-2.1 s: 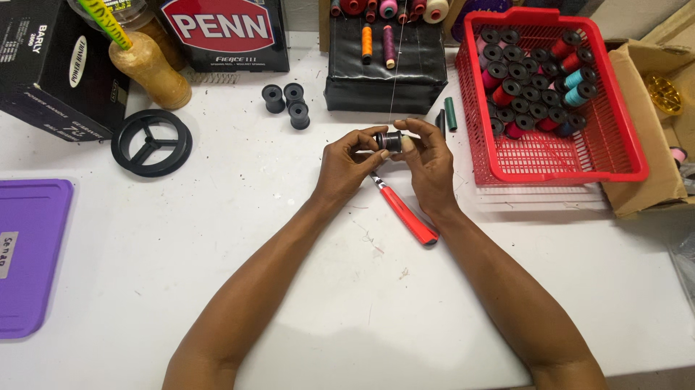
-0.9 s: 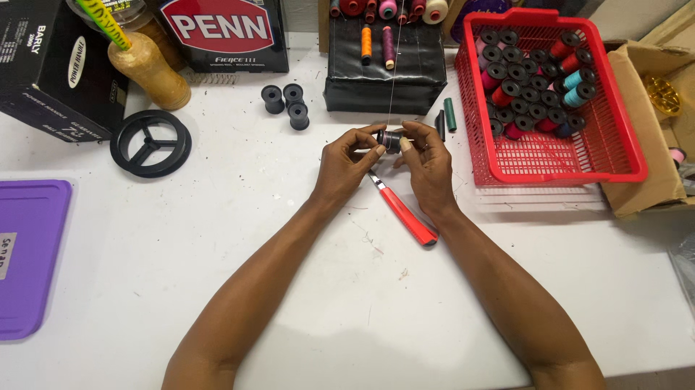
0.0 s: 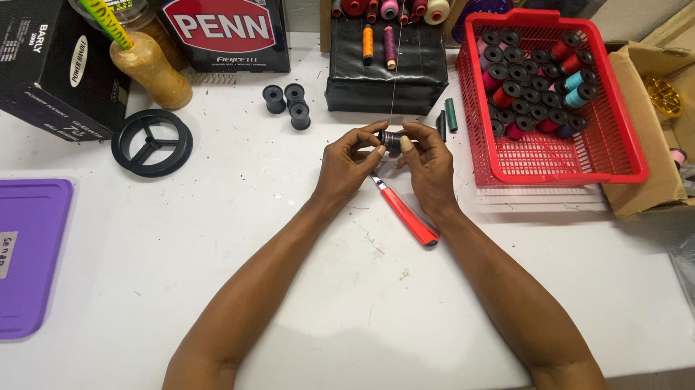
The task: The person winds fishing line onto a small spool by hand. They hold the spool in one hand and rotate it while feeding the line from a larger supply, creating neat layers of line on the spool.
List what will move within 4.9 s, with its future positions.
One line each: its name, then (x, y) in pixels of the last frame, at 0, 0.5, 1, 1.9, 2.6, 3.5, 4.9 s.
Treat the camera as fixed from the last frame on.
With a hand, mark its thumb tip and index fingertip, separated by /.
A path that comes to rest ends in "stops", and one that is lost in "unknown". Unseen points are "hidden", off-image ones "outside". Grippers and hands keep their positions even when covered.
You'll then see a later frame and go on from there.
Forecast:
small black spool with pink line: (392, 142) (391, 142) (394, 141) (394, 147) (395, 148) (399, 120) (403, 131)
thin pink line: (395, 81) (394, 82) (394, 84) (395, 85) (414, 76) (401, 65) (409, 67)
left hand: (386, 150)/(381, 148) (385, 144)/(381, 146) (386, 147)/(383, 149) (389, 154)/(386, 154) (385, 152)/(382, 150) (386, 128)/(385, 124) (389, 140)/(389, 142)
right hand: (406, 141)/(406, 126) (404, 143)/(406, 124) (393, 147)/(396, 131) (409, 135)/(403, 122) (399, 104)/(399, 107) (384, 125)/(390, 128) (406, 64)/(411, 65)

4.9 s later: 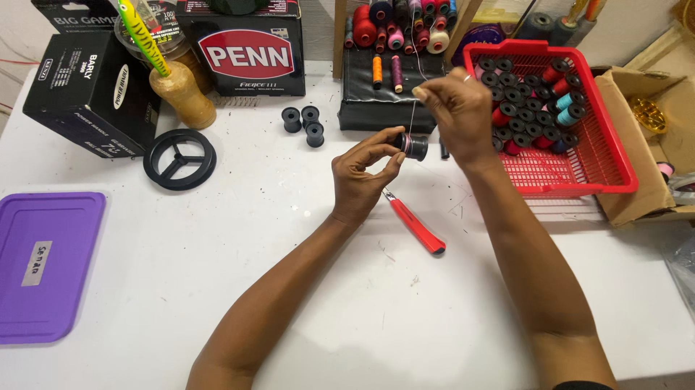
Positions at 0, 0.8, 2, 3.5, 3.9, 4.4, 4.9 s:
small black spool with pink line: (414, 146) (412, 143) (419, 139) (413, 140) (421, 147) (411, 133) (412, 136)
thin pink line: (417, 92) (432, 121) (423, 110) (425, 120) (436, 108) (411, 99) (439, 117)
left hand: (401, 154)/(402, 156) (407, 153)/(403, 151) (412, 149)/(406, 145) (406, 149)/(400, 146) (414, 157)/(408, 155) (403, 144)/(398, 142) (405, 147)/(399, 144)
right hand: (414, 89)/(418, 91) (431, 135)/(428, 136) (403, 195)/(400, 198) (407, 184)/(405, 180) (434, 106)/(439, 116) (396, 145)/(402, 150) (421, 197)/(422, 200)

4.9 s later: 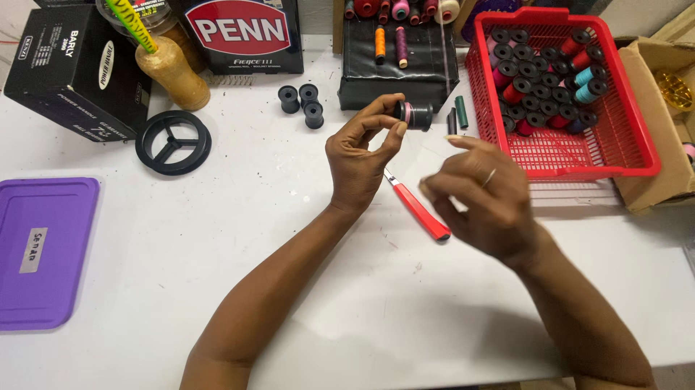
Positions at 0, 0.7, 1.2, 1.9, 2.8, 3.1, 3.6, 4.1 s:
small black spool with pink line: (416, 115) (418, 113) (431, 125) (419, 114) (433, 127) (417, 118) (435, 133) (432, 124)
thin pink line: (445, 92) (427, 62) (473, 78) (440, 82) (424, 75) (434, 84) (489, 52) (442, 68)
left hand: (408, 127)/(401, 124) (403, 126)/(401, 128) (418, 136)/(415, 138) (411, 126)/(405, 124) (418, 138)/(415, 139) (405, 129)/(402, 129) (425, 142)/(420, 144) (421, 135)/(415, 132)
right hand: (424, 182)/(425, 185) (421, 99)/(410, 97) (436, 134)/(443, 146) (400, 155)/(406, 161) (418, 110)/(419, 107) (406, 160)/(412, 167) (429, 114)/(449, 113) (419, 111)/(420, 114)

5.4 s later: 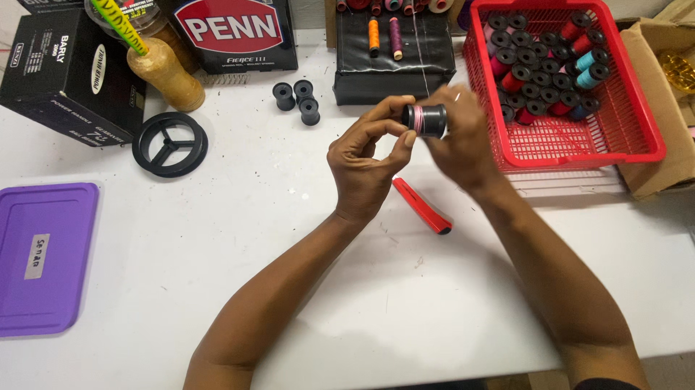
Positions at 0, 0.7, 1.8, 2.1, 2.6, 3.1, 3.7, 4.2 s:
small black spool with pink line: (427, 119) (432, 126) (443, 135) (447, 136) (428, 120) (443, 135) (435, 122) (446, 138)
thin pink line: (422, 67) (482, 61) (486, 73) (441, 72) (431, 85) (453, 75) (424, 78) (486, 67)
left hand: (412, 132)/(408, 133) (418, 137)/(414, 140) (434, 146)/(425, 146) (435, 149)/(425, 146) (419, 132)/(412, 131) (431, 145)/(423, 148) (421, 134)/(415, 137) (432, 146)/(426, 152)
right hand: (416, 116)/(419, 114) (457, 93)/(470, 107) (458, 116)/(463, 118) (438, 89)/(439, 96) (413, 200)/(414, 198) (453, 72)/(463, 84) (412, 172)/(419, 178) (472, 97)/(489, 110)

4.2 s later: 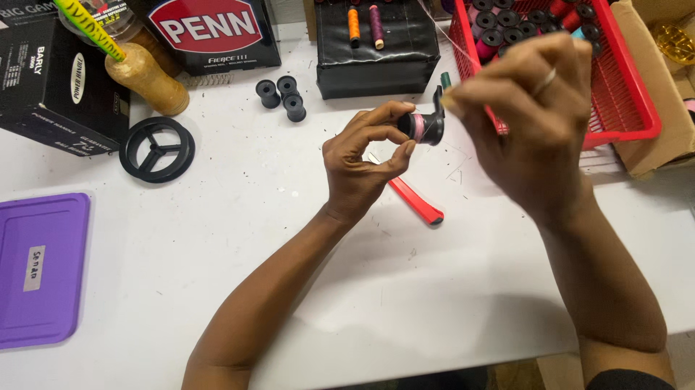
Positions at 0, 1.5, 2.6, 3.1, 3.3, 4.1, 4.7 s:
small black spool with pink line: (425, 128) (421, 126) (391, 136) (380, 128) (378, 127) (379, 127) (388, 135)
thin pink line: (456, 52) (414, 58) (389, 81) (391, 66) (395, 71) (422, 132) (392, 58)
left hand: (412, 137)/(405, 143) (408, 137)/(401, 138) (385, 145)/(378, 149) (373, 137)/(367, 144) (372, 136)/(366, 142) (373, 136)/(366, 143) (377, 144)/(373, 148)
right hand: (444, 84)/(463, 97) (422, 68)/(428, 78) (396, 98)/(396, 107) (384, 134)/(386, 135) (387, 154)/(386, 155) (404, 182)/(401, 185) (390, 50)/(402, 55)

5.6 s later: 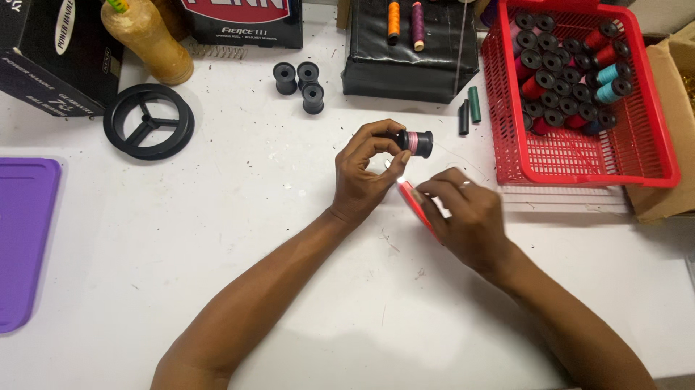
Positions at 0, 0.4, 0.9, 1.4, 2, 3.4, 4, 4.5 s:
small black spool with pink line: (417, 143) (422, 149) (419, 143) (425, 151) (432, 161) (431, 156) (434, 163) (428, 156)
thin pink line: (457, 87) (462, 79) (443, 79) (464, 83) (459, 78) (443, 85) (473, 90) (451, 89)
left hand: (408, 152)/(398, 155) (415, 156)/(403, 160) (411, 152)/(400, 157) (417, 158)/(406, 163) (423, 167)/(410, 171) (422, 164)/(409, 169) (425, 170)/(411, 174) (419, 164)/(406, 169)
right hand: (419, 190)/(419, 189) (448, 111)/(448, 117) (417, 139)/(414, 136) (440, 181)/(438, 181) (429, 111)/(433, 111) (428, 142)/(426, 144) (460, 136)/(460, 140) (425, 170)/(426, 173)

